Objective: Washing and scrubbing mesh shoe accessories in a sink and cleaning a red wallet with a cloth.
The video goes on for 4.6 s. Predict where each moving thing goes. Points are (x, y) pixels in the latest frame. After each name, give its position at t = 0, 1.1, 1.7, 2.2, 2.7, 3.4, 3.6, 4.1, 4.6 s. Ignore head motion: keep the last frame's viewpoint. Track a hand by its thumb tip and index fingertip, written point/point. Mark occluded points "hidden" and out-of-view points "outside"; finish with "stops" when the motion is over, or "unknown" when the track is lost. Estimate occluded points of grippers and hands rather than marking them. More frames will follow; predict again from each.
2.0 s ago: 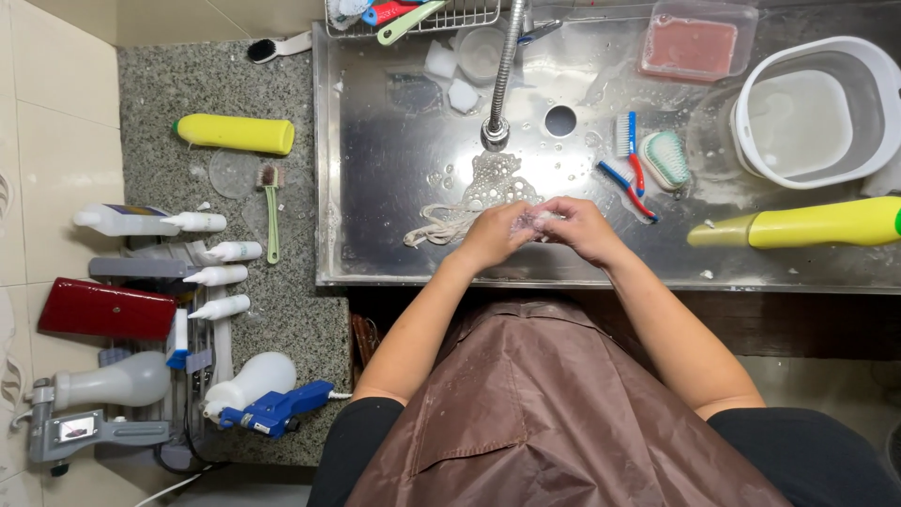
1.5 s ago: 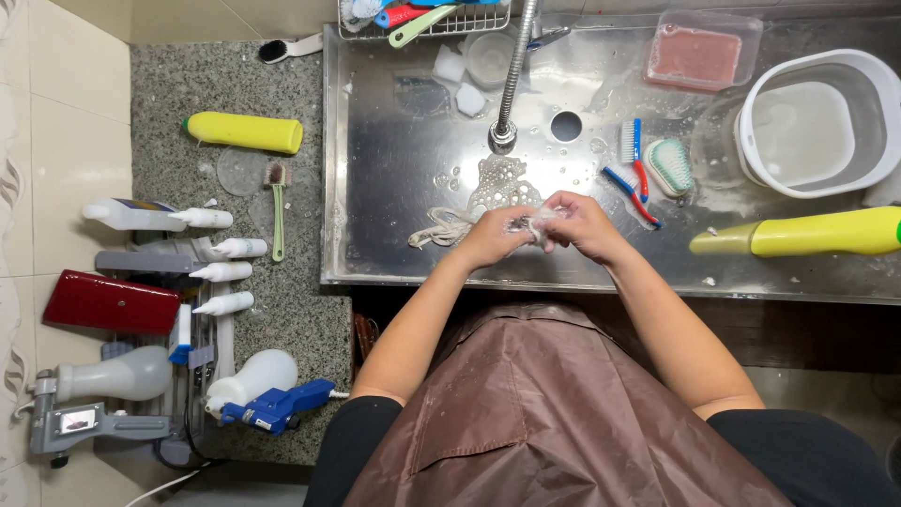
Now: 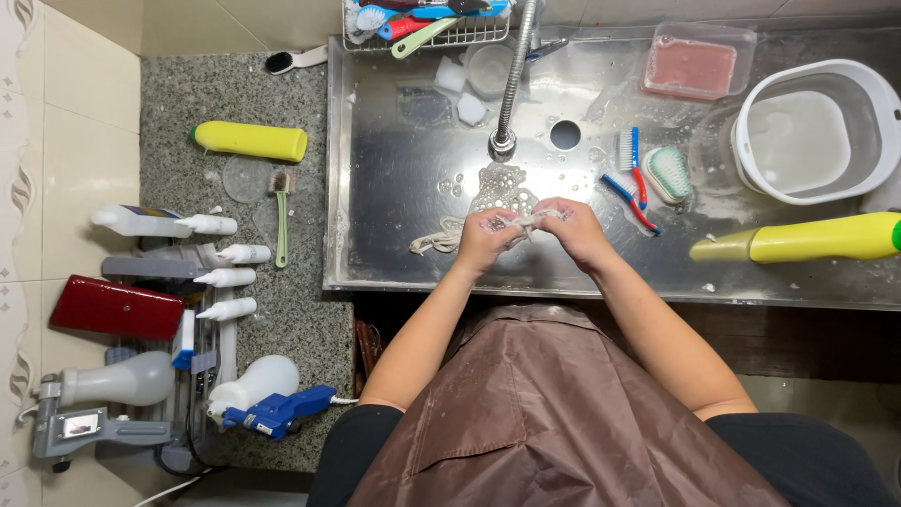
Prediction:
off-white shoelace: (525, 223) (506, 220) (520, 222) (526, 219) (492, 215) (487, 194) (456, 174) (434, 180) (462, 197)
left hand: (519, 228)/(520, 219) (469, 208)/(463, 205) (442, 203)/(442, 199) (435, 202)/(440, 201) (474, 215)/(465, 208) (391, 138)/(395, 139) (298, 90)/(299, 91) (208, 104)/(200, 97) (318, 157)/(321, 148)
right hand: (537, 220)/(535, 219) (542, 228)/(543, 225) (603, 215)/(597, 206) (630, 236)/(635, 223) (511, 227)/(505, 219) (539, 214)/(547, 231) (544, 212)/(549, 227) (564, 209)/(569, 223) (597, 190)/(589, 194)

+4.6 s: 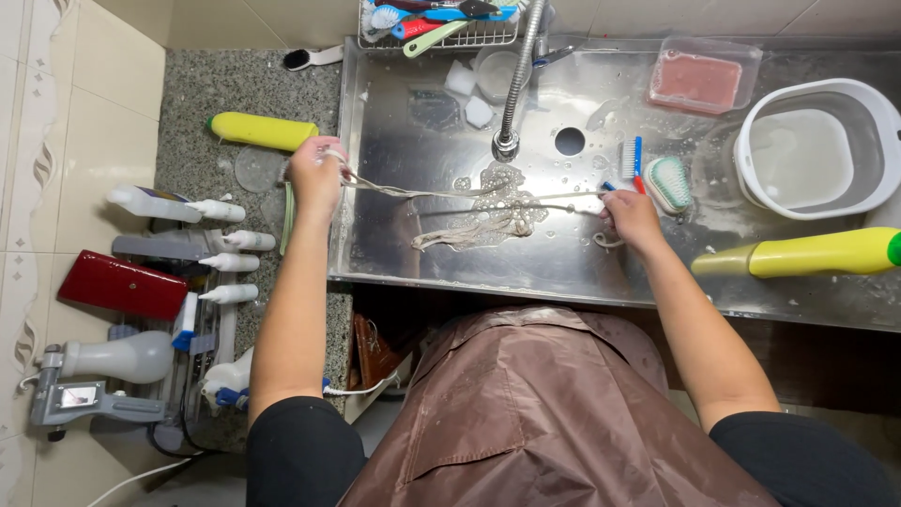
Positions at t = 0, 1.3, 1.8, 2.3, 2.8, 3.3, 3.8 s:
off-white shoelace: (472, 196) (475, 218) (500, 195) stops
off-white shoelace: (472, 232) (472, 232) (472, 232) (472, 232) (450, 231) (441, 215) (456, 217)
left hand: (335, 148)/(338, 140) (375, 190)/(379, 195) (382, 210)/(385, 200) (417, 211)/(408, 195) (427, 238)/(427, 236) (440, 230)/(444, 218) (437, 197)/(446, 192)
right hand: (605, 197)/(597, 201) (536, 206)/(536, 220) (593, 180)/(590, 196) (547, 184)/(541, 154) (513, 233)/(519, 232) (518, 227)/(516, 216) (503, 210)/(502, 208)

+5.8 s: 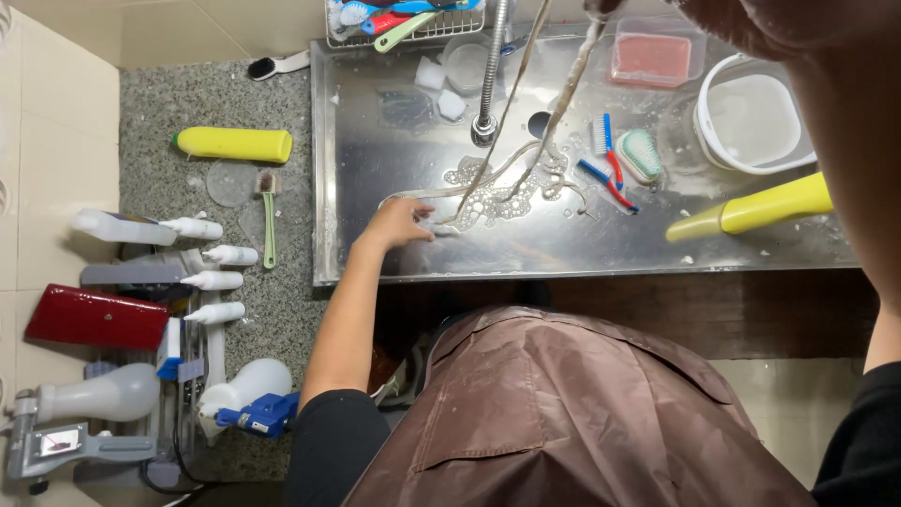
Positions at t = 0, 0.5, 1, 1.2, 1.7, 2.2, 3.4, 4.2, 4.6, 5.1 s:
off-white shoelace: hidden (556, 105) (579, 117) (540, 147) (523, 157) (476, 217) (470, 225) (471, 220) (481, 216) (466, 218)
blue and red scrub brush: hidden hidden hidden hidden hidden hidden (524, 216) (540, 208) (571, 207) (500, 228)
left hand: (432, 238)/(433, 210) (561, 156)/(588, 163) (470, 172)/(488, 188) (456, 147)/(466, 170) (507, 115)/(520, 136) (418, 205)/(426, 210) (424, 269)/(424, 245) (432, 274)/(422, 240) stops

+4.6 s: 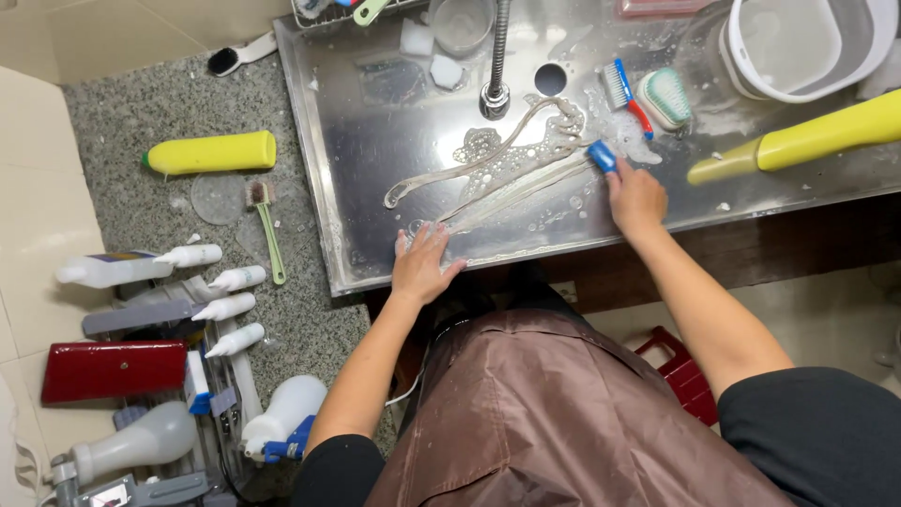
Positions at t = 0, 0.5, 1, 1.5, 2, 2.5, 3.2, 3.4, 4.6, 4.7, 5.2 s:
off-white shoelace: (514, 192) (498, 196) (496, 193) (504, 192) (511, 193) (499, 196) (477, 205) (487, 198) (495, 193) (495, 196) (499, 203)
blue and red scrub brush: (611, 166) (537, 201) (525, 204) (533, 205) (509, 213) (543, 196) (488, 198) (521, 169) (617, 199) stops
left hand: (463, 263)/(445, 230) (465, 261)/(446, 230) (462, 254)/(444, 229) (451, 241)/(452, 240) (450, 236)/(449, 234) (450, 238)/(447, 235) (447, 239)/(446, 236) (450, 242)/(447, 239) (445, 236)/(435, 228) (445, 234)/(436, 230) (438, 234)/(432, 232)
right hand: (607, 172)/(614, 164) (542, 206)/(543, 188) (536, 203)/(536, 187) (538, 209)/(535, 196) (510, 217)/(510, 204) (539, 206)/(541, 193) (493, 202)/(496, 184) (525, 176)/(530, 165) (546, 175)/(543, 156) (540, 164)/(539, 156) (545, 152)/(544, 158)

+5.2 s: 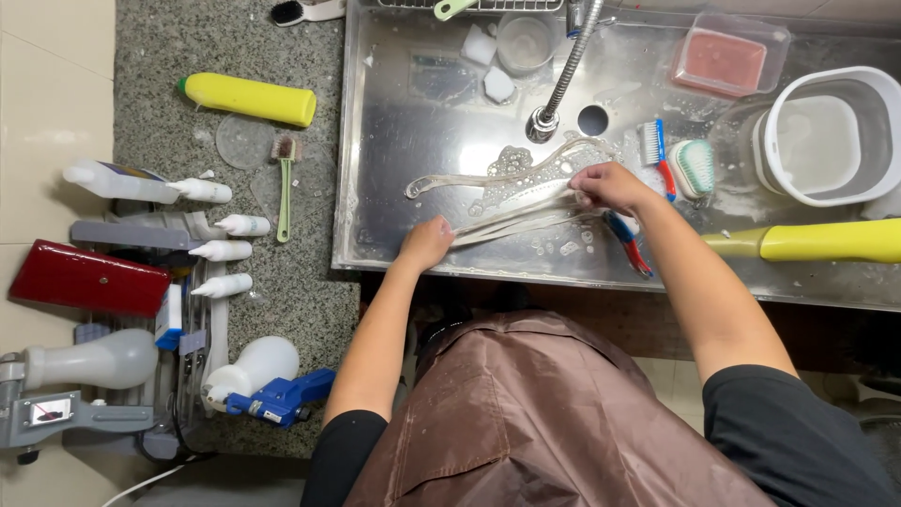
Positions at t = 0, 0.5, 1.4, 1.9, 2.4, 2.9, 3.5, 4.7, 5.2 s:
off-white shoelace: (518, 218) (527, 219) (545, 217) (548, 219) (540, 220) (537, 219) (532, 218) (537, 223) (524, 229)
blue and red scrub brush: (629, 245) (629, 245) (629, 245) (629, 245) (631, 237) (633, 230) (584, 196) (593, 201) (549, 226)
left hand: (451, 232)/(446, 228) (500, 238)/(498, 216) (537, 213)/(539, 216) (543, 221)/(539, 220) (546, 198)/(541, 198) (477, 250)/(488, 240) (497, 267)/(485, 237) (511, 280)/(490, 244) (511, 281)/(488, 246)
right hand: (574, 183)/(572, 188) (561, 210)/(556, 214) (566, 213)/(564, 212) (557, 220)/(555, 211) (572, 211)/(572, 197) (627, 241)/(635, 217) (583, 207)/(579, 189) (585, 212)/(583, 203) (541, 235)/(535, 223)

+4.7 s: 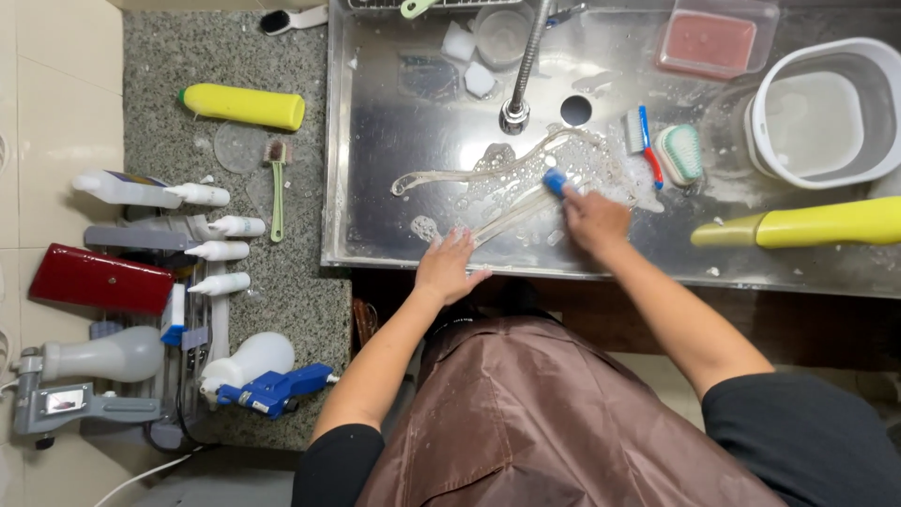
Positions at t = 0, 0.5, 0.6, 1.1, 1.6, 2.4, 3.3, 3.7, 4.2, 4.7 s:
blue and red scrub brush: (565, 192) (520, 217) (549, 198) (482, 239) (506, 225) (475, 239) (575, 210) (581, 210) (611, 205) (554, 201)
left hand: (488, 273)/(469, 238) (487, 274)/(468, 240) (484, 273)/(465, 240) (484, 272)/(464, 239) (472, 259)/(466, 239) (453, 245)/(456, 244) (437, 243)/(436, 242) (430, 240)/(428, 241) (437, 253)/(438, 241) (434, 245)/(437, 243)
right hand: (565, 205)/(564, 195) (520, 229)/(516, 217) (545, 214)/(544, 201) (500, 241)/(497, 229) (516, 233)/(515, 222) (490, 248)/(485, 236) (581, 223)/(579, 209) (583, 223)/(584, 209) (610, 211)/(625, 190) (552, 212)/(556, 198)

